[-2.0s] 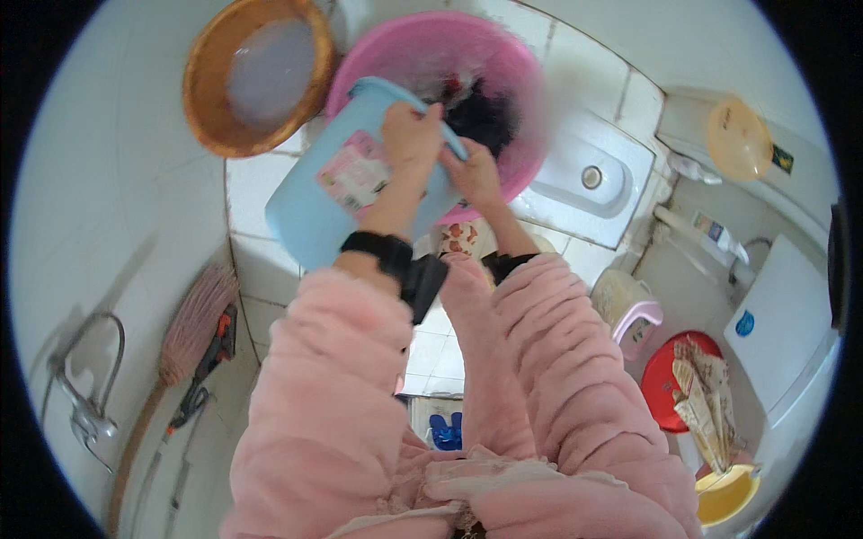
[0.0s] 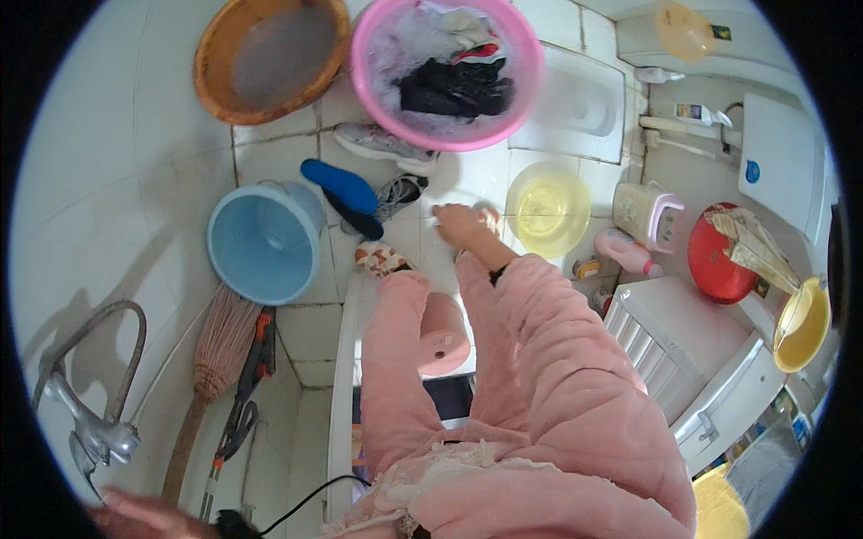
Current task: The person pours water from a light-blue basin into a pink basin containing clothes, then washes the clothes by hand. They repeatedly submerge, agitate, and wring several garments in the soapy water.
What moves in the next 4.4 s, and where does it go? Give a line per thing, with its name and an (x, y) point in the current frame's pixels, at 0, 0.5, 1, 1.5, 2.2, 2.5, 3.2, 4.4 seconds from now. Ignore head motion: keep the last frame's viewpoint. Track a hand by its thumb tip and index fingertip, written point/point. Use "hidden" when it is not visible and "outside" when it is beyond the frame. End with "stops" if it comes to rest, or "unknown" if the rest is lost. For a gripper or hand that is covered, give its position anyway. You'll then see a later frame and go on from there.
small translucent yellow basin: (547, 209) (547, 209) (547, 209) (547, 209) (598, 133) (597, 77) (563, 35) (565, 36)
beige garment: (465, 27) (465, 27) (465, 27) (465, 27) (465, 27) (465, 27) (465, 27) (491, 74)
black garment: (454, 88) (454, 88) (454, 88) (454, 88) (454, 88) (417, 92) (407, 101) (409, 85)
right hand: (442, 228)/(440, 217) (524, 227)/(524, 219) (510, 243)/(505, 231) (530, 202)/(534, 185) (633, 130)/(628, 134) (635, 83)/(633, 85) (563, 53)/(565, 46) (504, 43)/(508, 53)

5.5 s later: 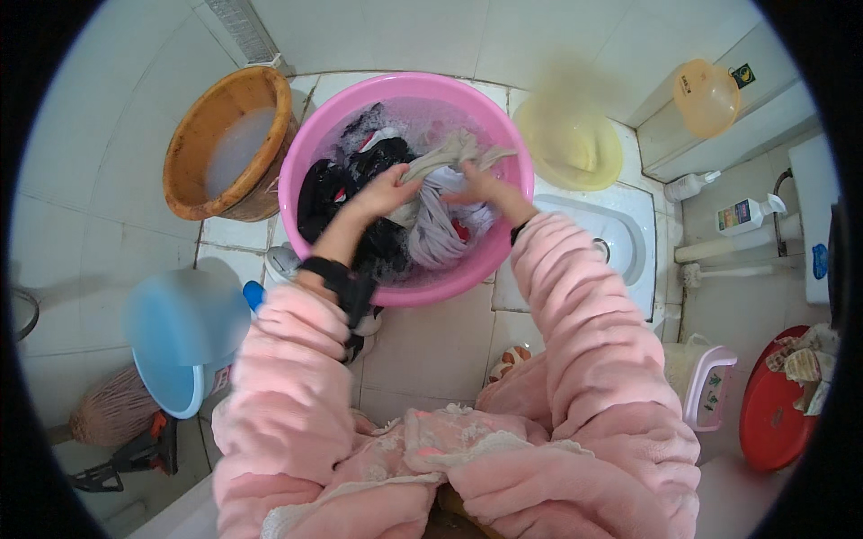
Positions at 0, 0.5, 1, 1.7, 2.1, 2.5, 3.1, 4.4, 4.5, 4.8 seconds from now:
pale lavender garment with red trim: (438, 229) (424, 225) (377, 223) (425, 207) (430, 236) (372, 227) (417, 190) (402, 201) (409, 199) (417, 201)
beige garment: (438, 162) (292, 215) stops
left hand: (421, 185)/(413, 168) (380, 191)/(390, 202) (376, 185)/(397, 177) (428, 267)/(425, 229) (416, 227)/(413, 235) (372, 177)/(416, 168) (419, 189)/(397, 167) (400, 175)/(409, 172) (424, 181)/(412, 182) (440, 267)/(438, 229)
right hand: (445, 203)/(462, 163) (439, 198)/(439, 177) (367, 196)/(378, 175) (446, 236)/(447, 195) (439, 206)/(444, 200) (363, 174)/(353, 165) (456, 160)/(472, 157) (420, 158)/(434, 155) (446, 157)/(460, 154) (469, 212)/(464, 189)

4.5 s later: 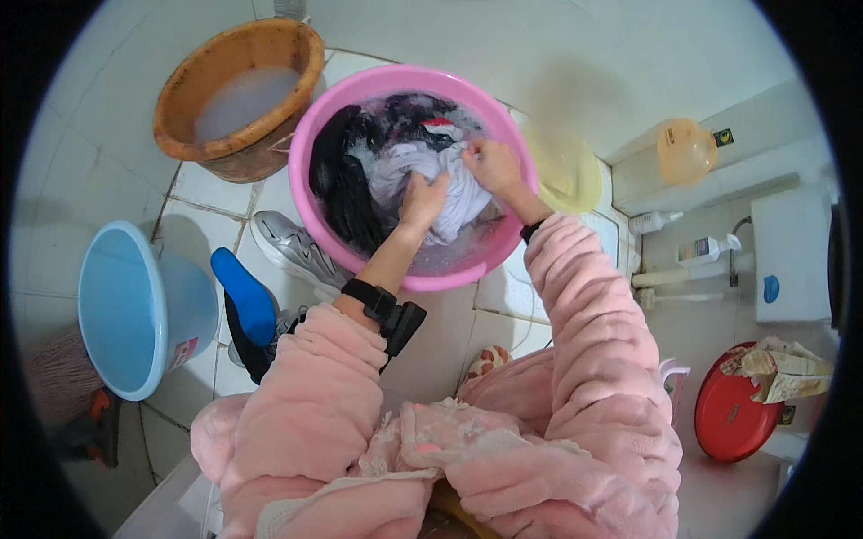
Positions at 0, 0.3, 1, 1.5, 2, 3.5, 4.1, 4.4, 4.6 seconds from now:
pale lavender garment with red trim: (434, 183) (427, 191) (413, 212) (437, 196) (428, 222) (420, 212) (425, 219) (424, 185) (423, 193)
left hand: (443, 172)/(424, 171) (434, 259)/(435, 223) (405, 160)/(427, 165) (471, 238)/(456, 222) (398, 184)/(400, 196) (378, 171)/(391, 186) (401, 158)/(409, 167) (457, 182)/(439, 148) (444, 237)/(440, 220)
right hand: (464, 155)/(475, 155) (465, 212)/(462, 191) (403, 172)/(403, 168) (457, 160)/(468, 162) (435, 194)/(440, 183) (430, 204)/(431, 174) (428, 164)/(432, 166) (470, 149)/(479, 142) (448, 204)/(460, 175)

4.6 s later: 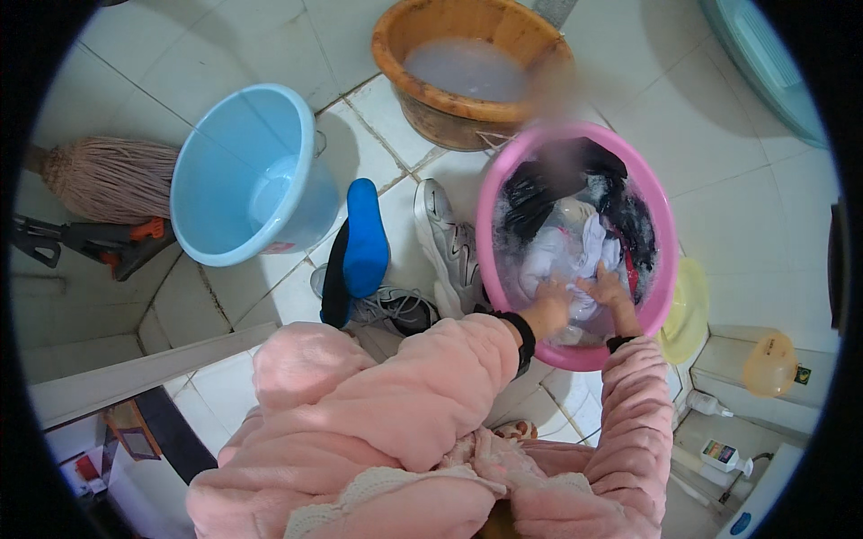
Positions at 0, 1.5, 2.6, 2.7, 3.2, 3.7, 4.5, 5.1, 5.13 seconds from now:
pale lavender garment with red trim: (569, 259) (582, 258) (572, 249) (564, 248) (554, 263) (562, 270) (582, 276) (559, 272) (561, 271)
left hand: (563, 310)/(569, 293) (595, 279)/(600, 242) (590, 221)/(607, 237) (587, 232)/(599, 237) (586, 355)/(597, 328) (568, 240)/(554, 261) (612, 338)/(622, 322) (534, 233)/(524, 235) (534, 230)/(526, 235)
right hand: (581, 282)/(605, 264) (632, 261)/(641, 253) (587, 262)/(595, 267) (596, 251)/(600, 248) (590, 278)/(598, 269) (593, 292)/(593, 263) (609, 262)/(599, 263) (577, 266)/(587, 247) (579, 263)/(587, 246)

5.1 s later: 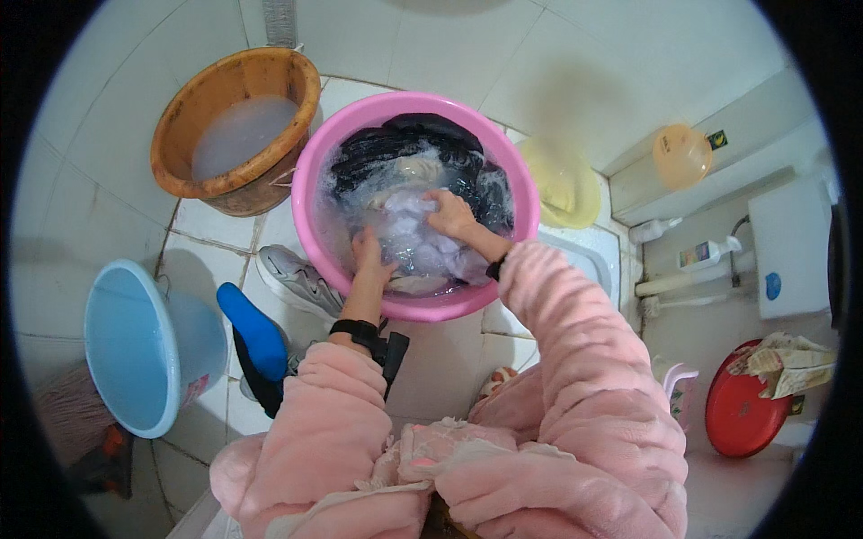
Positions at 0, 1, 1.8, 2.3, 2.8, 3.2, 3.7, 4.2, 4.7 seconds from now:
pale lavender garment with red trim: (418, 236) (443, 228) (425, 225) (427, 233) (435, 209) (543, 50) (464, 173) (526, 189) (473, 196)
left hand: (370, 222)/(373, 230) (399, 190)/(409, 190) (373, 203)/(403, 193) (409, 204)/(382, 196) (421, 213)/(376, 180) (489, 192)/(438, 148) (433, 191)/(425, 174) (613, 225)/(606, 183) (374, 141)/(403, 138)
right hand: (426, 218)/(424, 200) (422, 236)/(404, 196) (373, 223)/(382, 204) (427, 183)/(439, 165) (454, 143)/(465, 142) unknown

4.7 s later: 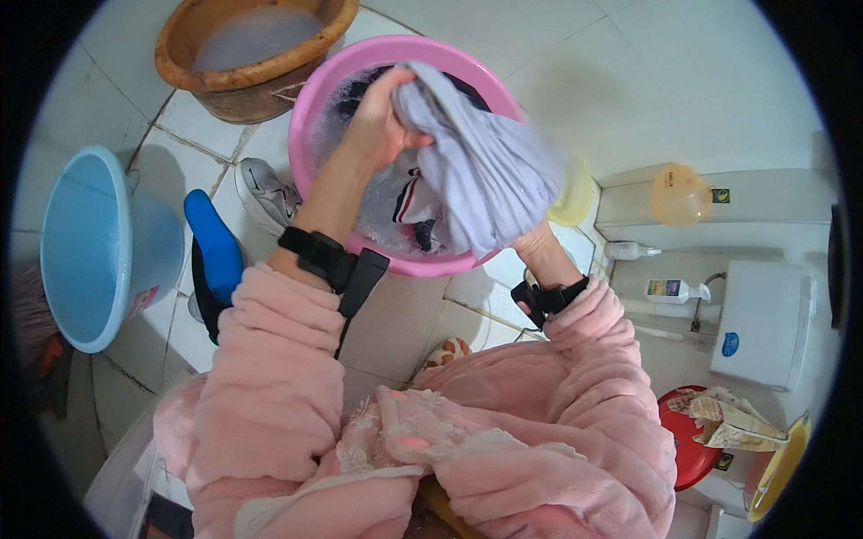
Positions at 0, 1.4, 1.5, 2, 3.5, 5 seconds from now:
pale lavender garment with red trim: (479, 162) (474, 86) (500, 87) (455, 175) (570, 188) (570, 188)
beige garment: (384, 195) (384, 195) (384, 195) (384, 195) (384, 195) (396, 156)
left hand: (408, 74)/(436, 82) (428, 10)/(404, 13) (412, 17)/(429, 30) (435, 111)/(452, 131) (379, 186)/(372, 167) (371, 113)/(381, 121)
right hand: (534, 155)/(492, 143) (526, 98)/(454, 84) (545, 88)/(521, 59) (428, 238)/(442, 193) (595, 148)/(618, 156) (406, 109)/(421, 114)

